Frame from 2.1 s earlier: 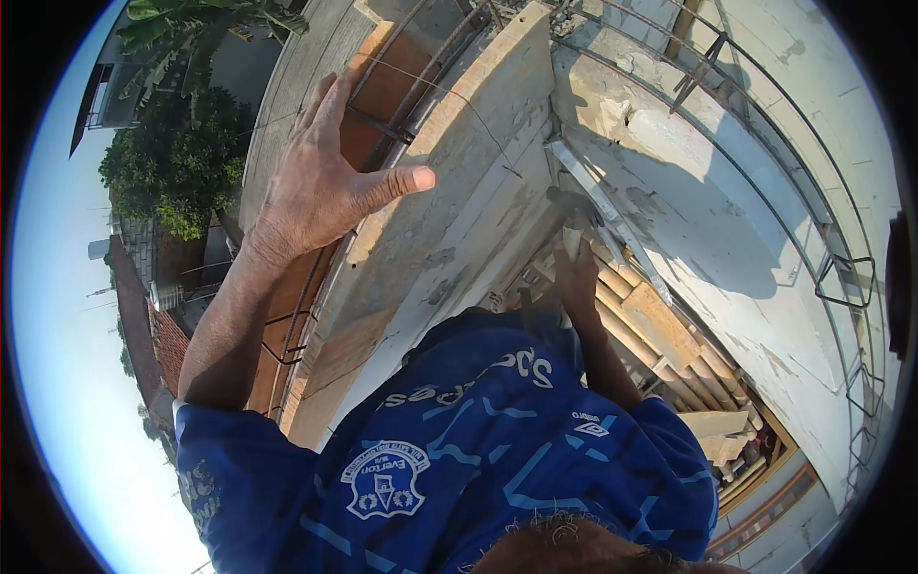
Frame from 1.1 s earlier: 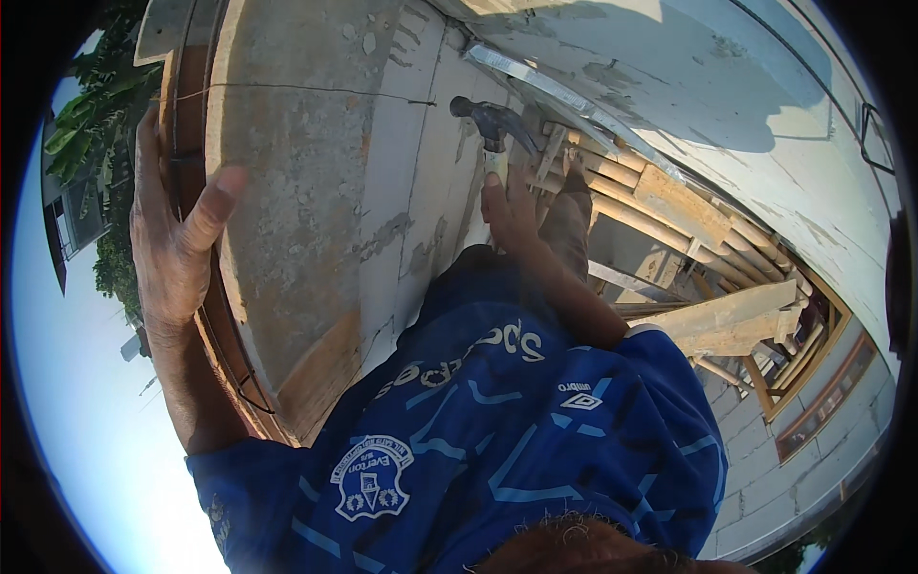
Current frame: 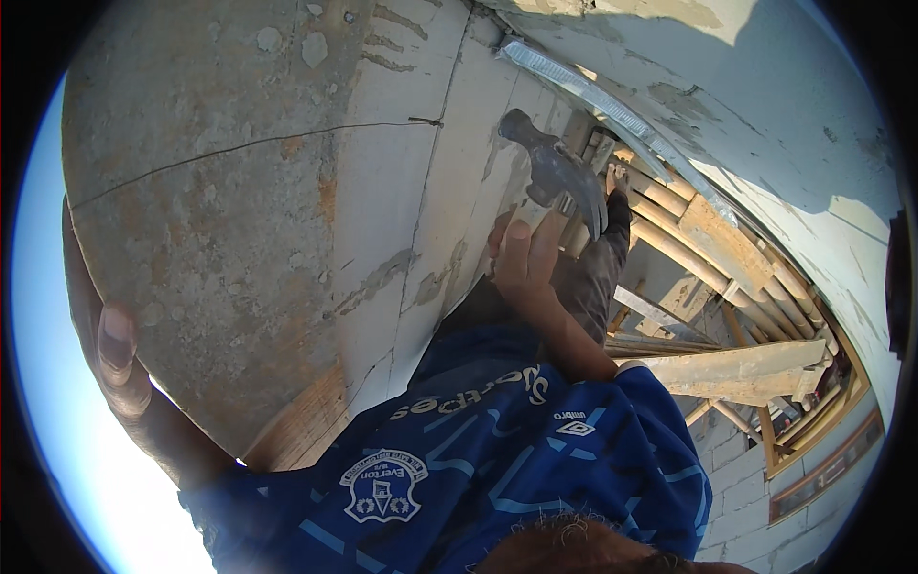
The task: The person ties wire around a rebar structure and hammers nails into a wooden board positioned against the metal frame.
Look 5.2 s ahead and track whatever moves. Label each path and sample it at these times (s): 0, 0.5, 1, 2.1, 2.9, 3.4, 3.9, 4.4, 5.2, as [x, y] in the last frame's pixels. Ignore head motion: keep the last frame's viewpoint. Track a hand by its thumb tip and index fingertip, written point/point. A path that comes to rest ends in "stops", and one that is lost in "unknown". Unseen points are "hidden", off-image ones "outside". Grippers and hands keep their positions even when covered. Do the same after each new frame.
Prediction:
claw hammer with pale yellow handle: [535, 205] [512, 213] [529, 213] [466, 196] [492, 170] [617, 214] hidden [116, 48] [284, 20]
right hand: [510, 224]/[504, 222] [482, 229]/[477, 227] [503, 236]/[496, 230] [463, 221]/[455, 219] [489, 193]/[481, 214] [602, 240]/[586, 237] unknown

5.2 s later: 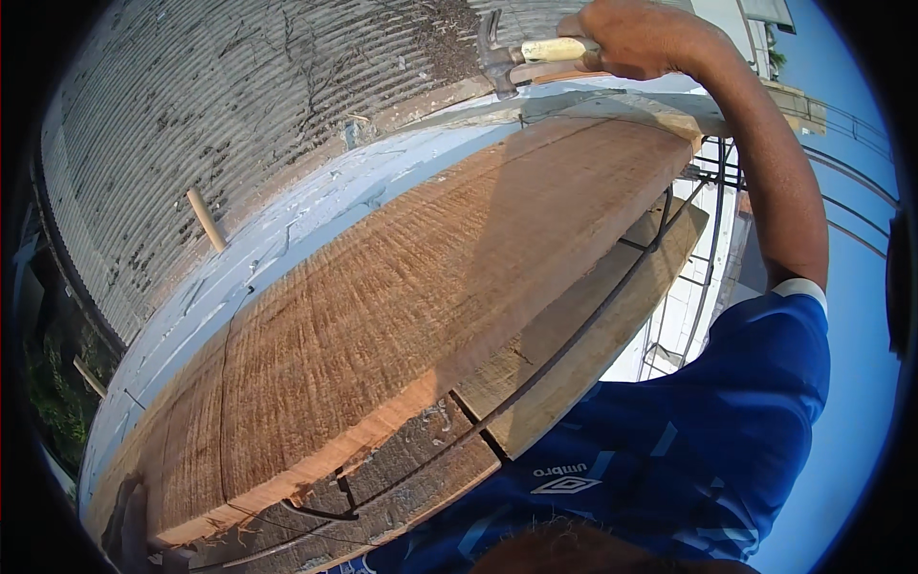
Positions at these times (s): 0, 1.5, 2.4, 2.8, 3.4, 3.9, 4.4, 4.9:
claw hammer with pale yellow handle: [542, 50] [543, 65] [551, 78] [544, 58] [542, 48] [694, 129] [837, 307] [648, 331]
left hand: [167, 514]/[161, 517] [173, 512]/[157, 498] [176, 518]/[151, 490] [179, 520]/[149, 486] [178, 518]/[141, 473] [166, 523]/[123, 470] outside/[133, 475] [698, 34]/[607, 14]
right hand: [593, 60]/[601, 50] [580, 66]/[573, 49] [589, 66]/[578, 46] [582, 69]/[574, 50] [587, 66]/[577, 50] [659, 30]/[657, 5] [819, 349]/[809, 284] [643, 353]/[621, 338]

